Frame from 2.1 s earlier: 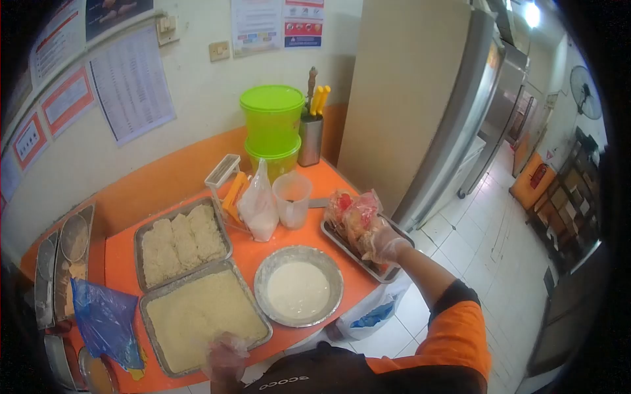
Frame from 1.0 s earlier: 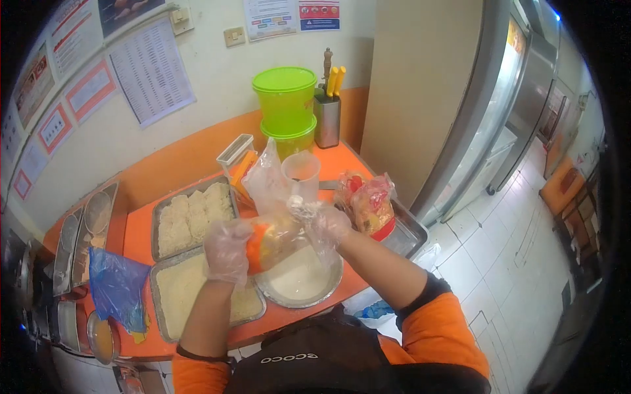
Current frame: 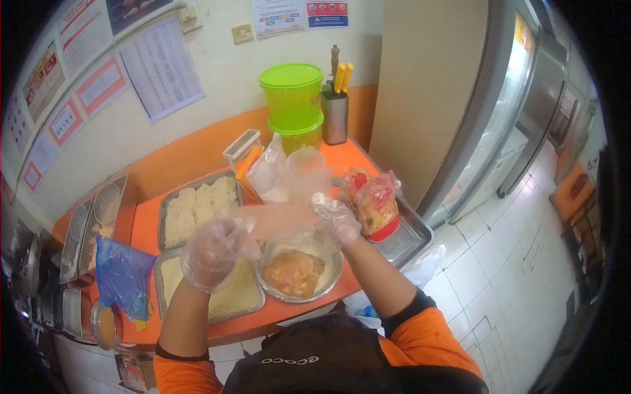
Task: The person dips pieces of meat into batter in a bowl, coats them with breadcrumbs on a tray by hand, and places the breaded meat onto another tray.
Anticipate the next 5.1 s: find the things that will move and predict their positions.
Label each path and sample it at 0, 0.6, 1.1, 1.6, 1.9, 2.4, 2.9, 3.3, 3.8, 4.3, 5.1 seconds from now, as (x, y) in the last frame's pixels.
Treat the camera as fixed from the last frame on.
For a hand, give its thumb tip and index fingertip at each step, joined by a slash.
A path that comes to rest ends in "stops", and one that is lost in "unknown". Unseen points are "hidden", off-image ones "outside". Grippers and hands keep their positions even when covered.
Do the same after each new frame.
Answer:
clear plastic meat bag: (286, 209) (416, 165) (366, 201) stops
heap of raw meat pieces: (294, 273) (294, 273) (279, 273) (291, 268) (282, 271) (293, 269) (302, 266) (296, 269) (300, 273) stops
left hand: (240, 243)/(242, 228) (202, 309)/(182, 298) (182, 340)/(169, 330) (174, 361)/(170, 358) (178, 359)/(166, 355) (167, 339)/(165, 341) (170, 325)/(173, 331) (168, 335)/(171, 343) (175, 339)/(169, 338) (174, 341)/(174, 343) (175, 335)/(173, 337)
right hand: (316, 222)/(315, 204) (407, 170)/(412, 166) (284, 273)/(281, 244) (298, 268)/(302, 259) (294, 268)/(289, 255) (288, 269)/(292, 261) (303, 272)/(304, 262) (307, 273)/(300, 262) (292, 282)/(286, 272) (294, 274)/(293, 262) (300, 273)/(300, 265)

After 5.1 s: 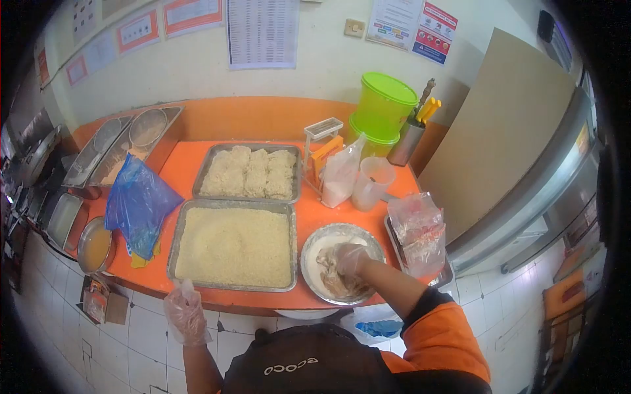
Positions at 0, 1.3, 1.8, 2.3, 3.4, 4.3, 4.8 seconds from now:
heap of raw meat pieces: (338, 271) (346, 273) (343, 273) (344, 264) (352, 265) stops
left hand: (193, 292)/(189, 293) (191, 294)/(191, 297) (187, 289)/(188, 293) (197, 285)/(193, 283) (279, 297)/(278, 292) (374, 314)/(373, 305) (362, 317)/(369, 312)
right hand: (341, 269)/(341, 262) (340, 271)/(343, 260) (324, 269)/(325, 261) (350, 286)/(355, 283) (368, 269)/(368, 263) (382, 243)/(373, 231) (394, 242)/(372, 236)

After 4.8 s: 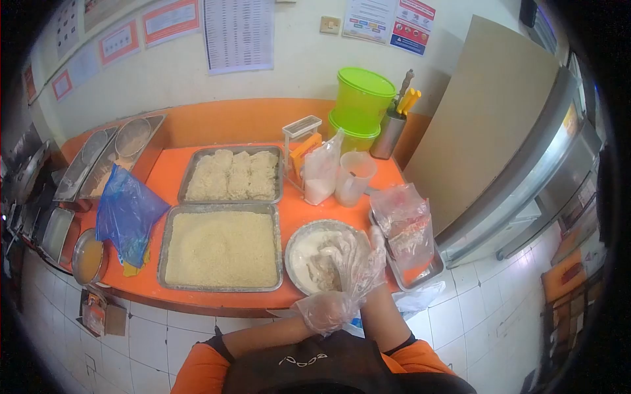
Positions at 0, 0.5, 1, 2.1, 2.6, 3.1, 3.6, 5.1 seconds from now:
heap of raw meat pieces: (323, 264) (328, 266) (326, 261) (331, 258) (329, 261) (311, 250) stops
meat fillet: hidden hidden hidden hidden (332, 256) (283, 229) (198, 242) (212, 243)
left hand: (349, 312)/(356, 307) (233, 304)/(233, 309) (180, 297)/(174, 301) (169, 277)/(164, 276) (189, 282)/(179, 276) (167, 253)/(159, 254) (156, 237)/(156, 242) (227, 248)/(220, 223)
right hand: (375, 235)/(352, 230) (326, 272)/(323, 266) (339, 262)/(338, 254) (342, 260)/(343, 251) (332, 257)/(333, 254) (286, 235)/(287, 224) (246, 245)/(235, 226) (289, 254)/(298, 234)

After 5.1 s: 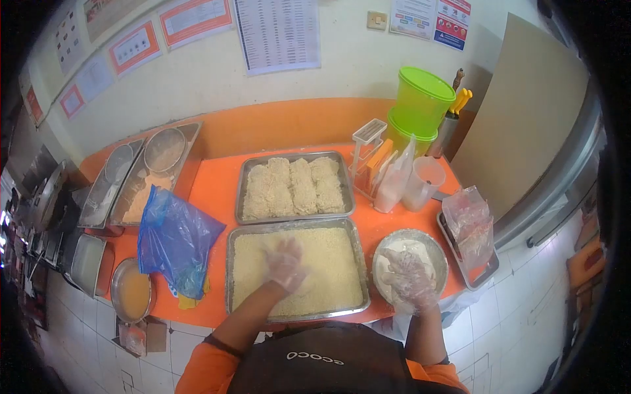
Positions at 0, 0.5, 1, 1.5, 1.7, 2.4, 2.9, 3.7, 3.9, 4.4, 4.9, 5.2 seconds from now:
meat fillet: (299, 271) (305, 264) (308, 265) (309, 274) (307, 273) (314, 277) (320, 272) (301, 269) (309, 272) (289, 231) (259, 175) (261, 174)
left hand: (308, 271)/(296, 244) (335, 273)/(321, 243) (334, 260)/(318, 232) (314, 289)/(309, 286) (315, 274)/(310, 272) (295, 276)/(286, 260) (345, 275)/(338, 243) (303, 270)/(290, 259) (307, 275)/(296, 261) (287, 230)/(287, 216) (264, 165)/(263, 161) (251, 153)/(250, 149)
right hand: (397, 277)/(397, 253) (393, 282)/(397, 256) (398, 280)/(401, 254) (402, 283)/(407, 258) (398, 285)/(402, 259) (397, 283)/(400, 259) (395, 284)/(396, 259) (401, 285)/(408, 258) (399, 284)/(406, 259) (402, 285)/(408, 261) (409, 287)/(417, 263) (413, 287)/(424, 265)

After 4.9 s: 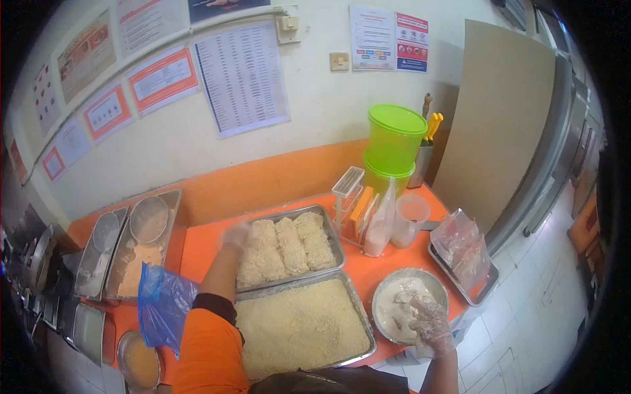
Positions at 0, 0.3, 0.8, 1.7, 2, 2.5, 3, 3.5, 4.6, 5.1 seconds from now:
left hand: (249, 231)/(247, 227) (235, 220)/(233, 216) (248, 221)/(244, 220) (240, 339)/(239, 335) (247, 339)/(234, 331) (245, 338)/(240, 336) (244, 339)/(242, 336) (245, 337)/(240, 339) (239, 336)/(243, 336) (245, 338)/(243, 340)
right hand: (411, 327)/(415, 304) (415, 324)/(423, 303) (422, 309)/(426, 309) (404, 322)/(406, 315) (413, 308)/(420, 307) (415, 313)/(411, 301) (411, 302)/(411, 296) (399, 318)/(405, 314) (413, 299)/(411, 296) (419, 316)/(418, 308)

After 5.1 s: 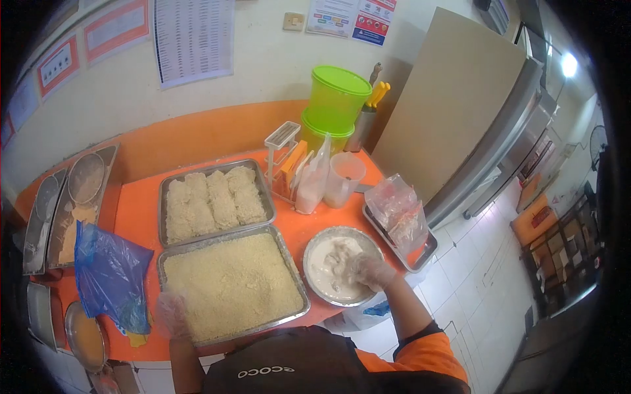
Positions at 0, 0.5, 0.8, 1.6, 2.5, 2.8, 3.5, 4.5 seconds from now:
meat fillet: hidden hidden hidden (347, 275) (235, 293) (236, 296) (245, 298) (248, 300)
left hand: (176, 297)/(176, 300) (177, 298)/(176, 297) (176, 297)/(174, 298) (179, 298)/(176, 299) (223, 322)/(189, 292) (220, 313)/(194, 279) (245, 276)/(229, 252) (229, 292)/(226, 276)
right hand: (355, 276)/(353, 268) (341, 277)/(346, 272) (355, 272)/(356, 267) (344, 282)/(346, 280) (238, 303)/(231, 294) (301, 287)/(295, 283) (329, 289)/(329, 278) (336, 298)/(333, 287)

